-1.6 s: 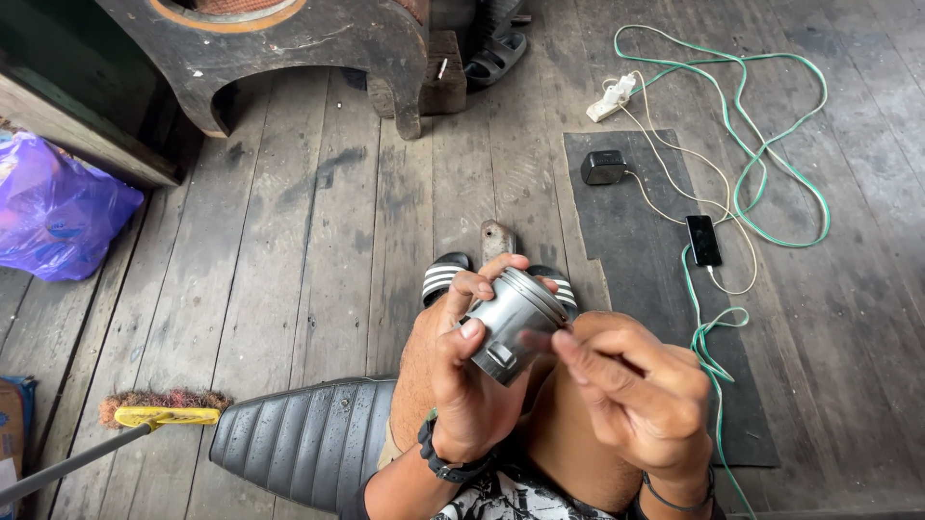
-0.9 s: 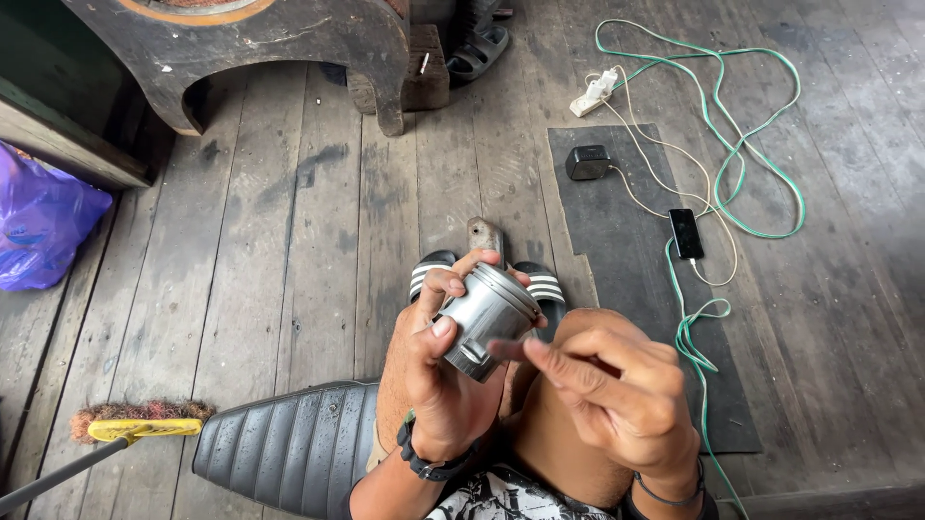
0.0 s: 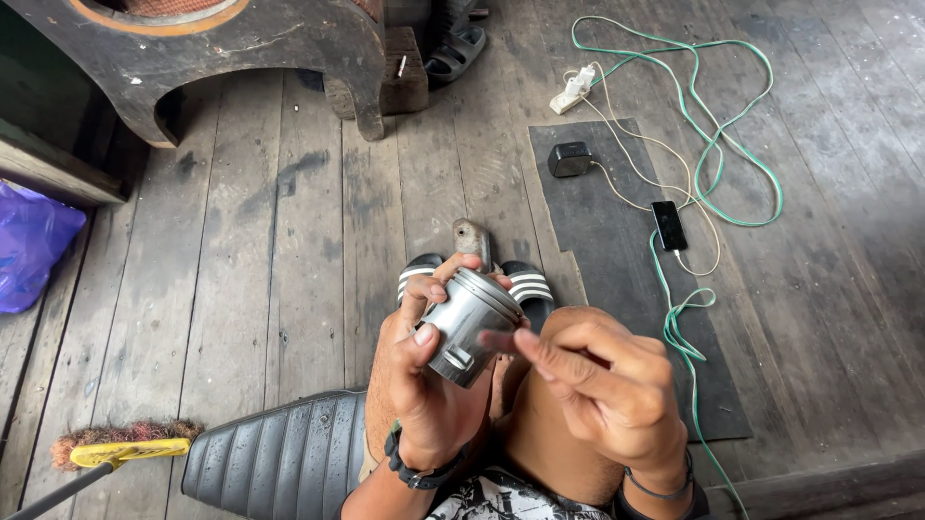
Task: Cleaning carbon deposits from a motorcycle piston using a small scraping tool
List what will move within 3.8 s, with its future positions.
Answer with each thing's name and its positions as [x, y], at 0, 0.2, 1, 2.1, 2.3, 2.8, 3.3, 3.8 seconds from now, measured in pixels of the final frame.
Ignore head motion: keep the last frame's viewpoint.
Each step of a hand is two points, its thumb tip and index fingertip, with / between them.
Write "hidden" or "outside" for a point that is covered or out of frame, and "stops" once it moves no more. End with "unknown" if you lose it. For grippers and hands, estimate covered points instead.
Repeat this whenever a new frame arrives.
small reddish scraping brush: [502, 341] [511, 337] [503, 345] [502, 343] [510, 332] [502, 344] [489, 362] [492, 352]

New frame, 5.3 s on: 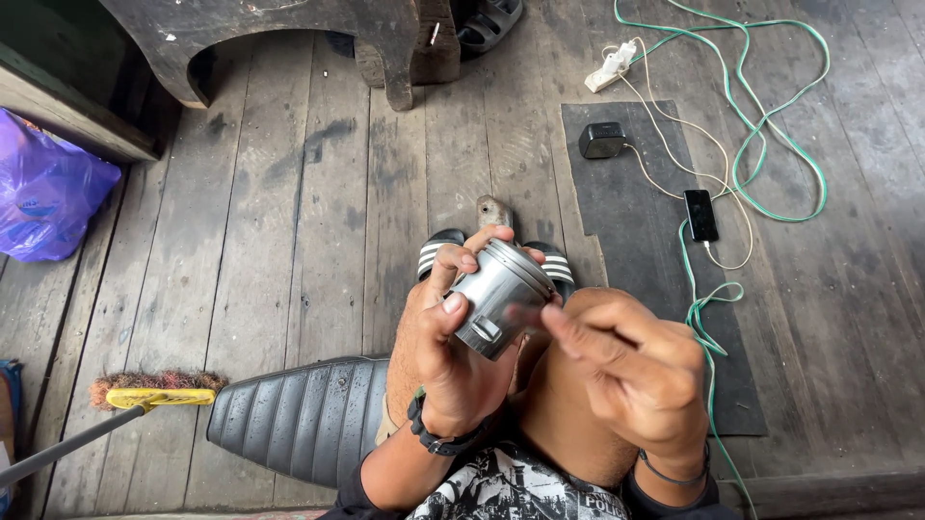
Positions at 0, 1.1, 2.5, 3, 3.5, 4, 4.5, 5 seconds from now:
small reddish scraping brush: [530, 318] [538, 309] [541, 306] [535, 307] [536, 301] [533, 307] [531, 307] [515, 333]
right hand: [559, 340]/[542, 316] [573, 332]/[556, 310] [564, 337]/[549, 313] [557, 339]/[541, 317] [560, 331]/[544, 311] [559, 336]/[543, 316] [556, 342]/[540, 317] [548, 362]/[529, 339]

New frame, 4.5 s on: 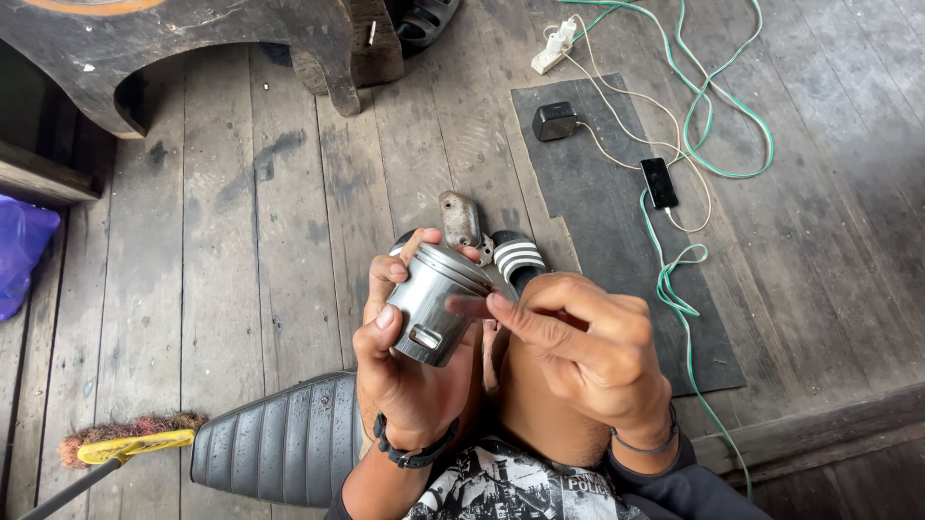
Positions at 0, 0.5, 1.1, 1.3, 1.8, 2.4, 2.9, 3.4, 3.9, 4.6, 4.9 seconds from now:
silver metal piston: [435, 303] [435, 313] [338, 264] [409, 178] [478, 172] [482, 176] [485, 178] [486, 182] [483, 181] [480, 185] [483, 190]
small reddish scraping brush: [473, 306] [458, 336] [589, 179] [575, 183] [509, 171] [523, 193] [498, 215] [503, 201] [510, 189] [518, 187] [514, 197]
left hand: [389, 319]/[401, 278] [387, 323]/[400, 287] [274, 268]/[305, 225] [365, 176]/[381, 136] [449, 168]/[465, 134] [459, 179]/[472, 142] [464, 182]/[475, 145] [476, 190]/[480, 156] [467, 175]/[483, 160] [481, 181]/[484, 165] [472, 177]/[485, 168]
right hand: [503, 337]/[481, 316] [496, 359]/[470, 341] [593, 209]/[589, 168] [579, 203]/[571, 170] [529, 195]/[516, 160] [535, 217]/[521, 190] [531, 223]/[514, 198] [531, 221]/[514, 196] [531, 211]/[509, 189] [532, 206]/[515, 186] [530, 203]/[515, 187]

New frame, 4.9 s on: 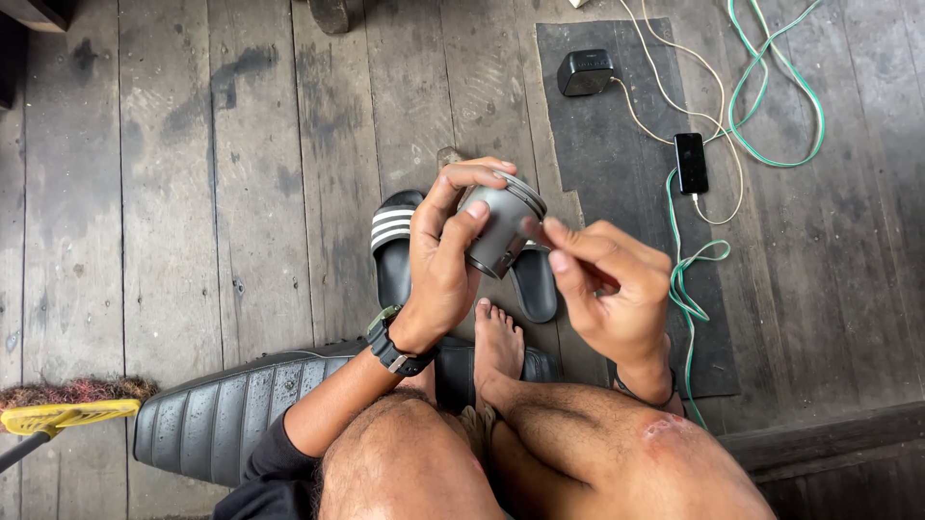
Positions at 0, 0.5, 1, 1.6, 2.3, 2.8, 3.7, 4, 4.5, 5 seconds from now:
silver metal piston: [500, 222] [495, 219] [502, 209] [520, 208] [530, 250] [516, 253] [507, 251] [504, 247] [500, 247] [496, 249]
small reddish scraping brush: [538, 233] [523, 232] [545, 222] [566, 211] [552, 262] [539, 268] [539, 260] [520, 271] [531, 257] [524, 262]
left hand: [488, 207]/[505, 189] [490, 205]/[502, 181] [485, 221]/[489, 151] [512, 218]/[515, 161] [507, 208]/[532, 212] [489, 216]/[523, 200] [485, 223]/[518, 209] [487, 221]/[512, 204] [478, 216]/[507, 206] [469, 208]/[501, 207]
right hand: [557, 244]/[541, 221] [543, 241]/[526, 222] [561, 228]/[549, 211] [569, 229]/[559, 214] [585, 214]/[573, 217] [574, 217]/[570, 213] [573, 215]/[567, 217] [557, 220]/[548, 223] [555, 220]/[554, 218] [546, 218]/[546, 215]

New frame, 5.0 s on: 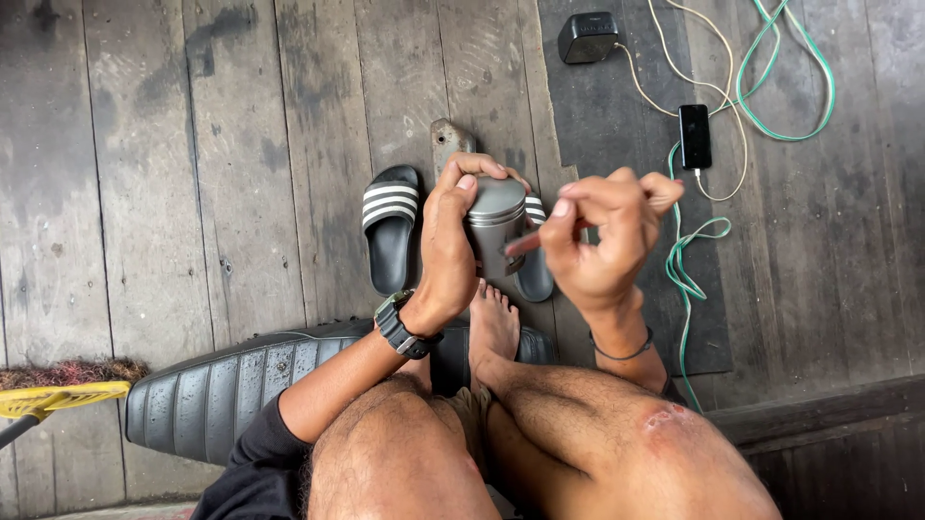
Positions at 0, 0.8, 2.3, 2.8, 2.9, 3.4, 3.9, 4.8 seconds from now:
small reddish scraping brush: [526, 243] [517, 248] [527, 229] [522, 232] [537, 216] [536, 218] [542, 224] [533, 229]
left hand: [466, 178]/[502, 176] [457, 177]/[483, 171] [464, 175]/[493, 173] [474, 176]/[501, 177] [471, 176]/[498, 177] [472, 178]/[501, 178] [478, 183]/[509, 185] [463, 180]/[500, 183]
right hand: [554, 193]/[554, 189] [547, 200]/[546, 200] [572, 180]/[563, 179] [568, 183]/[562, 183] [570, 182]/[564, 180] [565, 183]/[560, 181] [569, 190]/[563, 188] [560, 189]/[549, 194]

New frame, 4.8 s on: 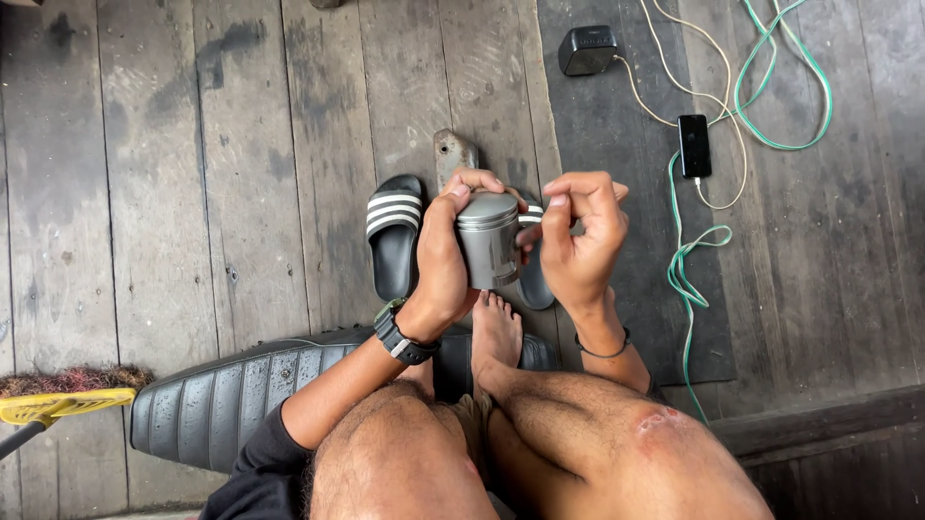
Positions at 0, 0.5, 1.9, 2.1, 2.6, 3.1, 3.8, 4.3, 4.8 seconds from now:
left hand: [462, 187]/[498, 190] [465, 187]/[502, 189] [480, 194]/[515, 194] [480, 194]/[514, 194] [479, 196]/[514, 198] stops
right hand: [556, 194]/[545, 199] [562, 186]/[550, 190] [569, 205]/[564, 204] [572, 198]/[563, 205] [570, 203]/[563, 205] [570, 195]/[558, 198] stops

